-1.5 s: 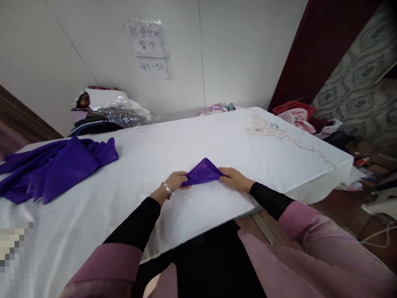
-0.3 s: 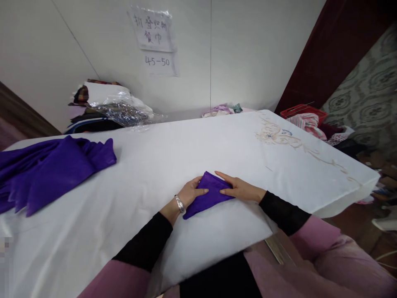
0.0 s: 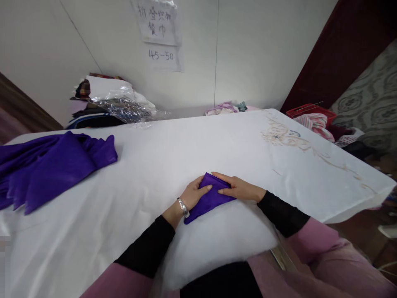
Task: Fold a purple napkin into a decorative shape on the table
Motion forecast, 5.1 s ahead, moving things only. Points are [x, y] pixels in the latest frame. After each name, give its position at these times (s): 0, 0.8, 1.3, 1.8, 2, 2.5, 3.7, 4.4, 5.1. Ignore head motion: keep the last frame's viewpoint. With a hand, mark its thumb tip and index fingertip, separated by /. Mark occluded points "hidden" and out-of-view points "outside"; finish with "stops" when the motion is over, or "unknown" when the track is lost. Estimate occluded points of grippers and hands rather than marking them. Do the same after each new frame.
folded purple napkin: [212, 195] [207, 200] [207, 200] [207, 209] [208, 209] [209, 203] [210, 190] [212, 179] [210, 169]
left hand: [214, 186]/[213, 178] [208, 181]/[209, 176] [205, 186]/[205, 180] [204, 190]/[200, 191] [204, 189]/[200, 191] [205, 184]/[203, 180] [210, 184]/[210, 181] [204, 184]/[203, 181] [196, 171]/[192, 160]
right hand: [220, 193]/[212, 173] [216, 194]/[205, 175] [217, 193]/[206, 179] [216, 196]/[206, 185] [217, 194]/[211, 188] [221, 187]/[223, 190] [218, 178]/[218, 179] [221, 170]/[220, 171] [221, 165]/[222, 168]

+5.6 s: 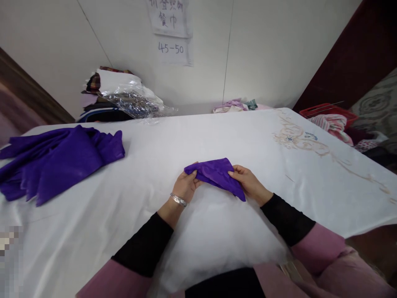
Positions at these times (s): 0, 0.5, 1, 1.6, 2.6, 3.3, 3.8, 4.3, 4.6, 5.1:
folded purple napkin: [218, 175] [221, 171] [220, 177] [226, 186] stops
left hand: [200, 170]/[199, 165] [195, 172]/[193, 164] [194, 169]/[195, 166] [217, 198]/[220, 193] [219, 201]/[223, 194] [220, 201]/[224, 194] [219, 200]/[223, 193] [218, 199]/[223, 193] [215, 198]/[223, 192] [219, 198]/[221, 193]
right hand: [229, 172]/[229, 173] [231, 170]/[231, 169] [227, 191]/[222, 192] [240, 179]/[235, 180] [222, 173]/[224, 171] [221, 171]/[224, 173] [222, 171]/[224, 171] [222, 173]/[226, 174] [222, 174]/[226, 175] [224, 168]/[220, 170]

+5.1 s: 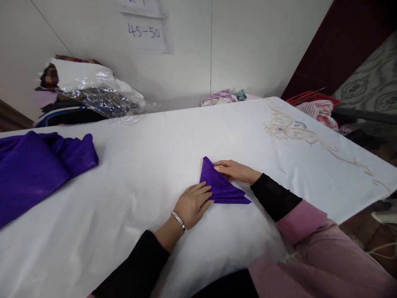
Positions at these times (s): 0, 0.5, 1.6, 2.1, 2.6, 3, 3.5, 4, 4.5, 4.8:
folded purple napkin: [220, 187] [220, 189] [220, 191] [215, 201] [214, 203] [218, 204] [219, 208] [208, 208] [213, 205] [214, 205]
left hand: [211, 201]/[214, 194] [215, 205]/[216, 193] [210, 194]/[214, 191] [191, 204]/[191, 199] [155, 212]/[154, 206] [216, 218]/[219, 210] [212, 206]/[212, 198] [171, 192]/[193, 199] [176, 211]/[169, 200] [179, 214]/[171, 214]
right hand: [215, 168]/[211, 170] [237, 176]/[227, 174] [236, 206]/[231, 178] [252, 215]/[240, 187] [253, 212]/[246, 194] [254, 217]/[251, 210] [252, 236]/[237, 209] [230, 237]/[217, 215] [233, 200]/[225, 185] [214, 187]/[209, 170]

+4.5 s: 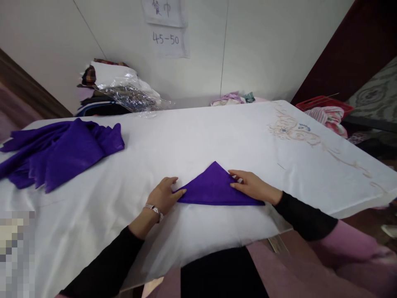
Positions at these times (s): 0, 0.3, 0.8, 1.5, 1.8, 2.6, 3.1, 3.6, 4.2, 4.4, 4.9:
folded purple napkin: [215, 187] [216, 188] [193, 166] [212, 200] [214, 195] [211, 195] [208, 193] [216, 203] [222, 208] [214, 199] [206, 195]
left hand: [184, 189]/[178, 181] [186, 192]/[180, 191] [157, 167]/[152, 168] [216, 245]/[215, 247] [216, 233]/[213, 232] [197, 207]/[203, 209] [193, 214]/[198, 217] [199, 218]/[207, 206] [202, 217]/[212, 209] [205, 220]/[210, 202] [204, 214]/[193, 189]
right hand: [232, 184]/[226, 172] [217, 173]/[214, 160] [207, 153]/[200, 141] [235, 197]/[223, 198] [219, 236]/[209, 220] [212, 193]/[214, 194] [206, 186]/[207, 187] [229, 221]/[223, 220] [239, 225]/[230, 223] [229, 208]/[222, 206] [201, 184]/[198, 186]

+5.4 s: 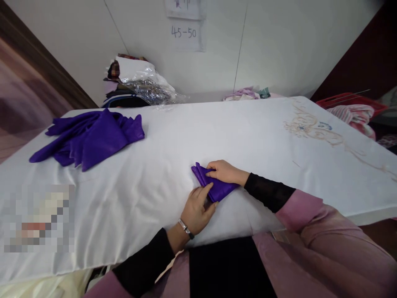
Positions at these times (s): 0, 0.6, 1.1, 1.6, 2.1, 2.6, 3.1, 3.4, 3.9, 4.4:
left hand: [215, 202]/[213, 184] [190, 171]/[196, 165] [192, 170]/[197, 171] [191, 175]/[197, 174] [198, 172]/[196, 177] [198, 173]/[199, 171] [195, 172]/[199, 171] [196, 172]/[199, 173] stops
right hand: [207, 175]/[208, 176] [208, 175]/[212, 176] [205, 175]/[211, 176] [203, 173]/[210, 173] [203, 171]/[201, 173] [201, 171]/[198, 172] [202, 172]/[199, 170] [201, 173]/[199, 172] [202, 173]/[202, 173] [204, 170]/[205, 169]

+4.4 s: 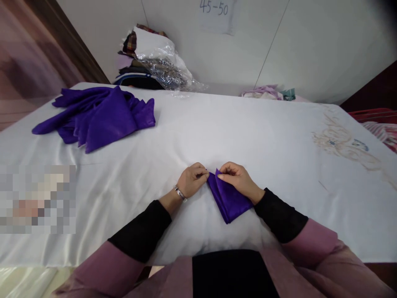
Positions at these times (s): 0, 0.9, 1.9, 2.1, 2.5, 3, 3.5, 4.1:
right hand: [220, 176]/[220, 174] [216, 181]/[211, 171] [216, 183]/[215, 181] [217, 183]/[216, 182] [215, 184]/[216, 185] [216, 184]/[217, 185] [217, 183]/[219, 185] [218, 181]/[219, 181]

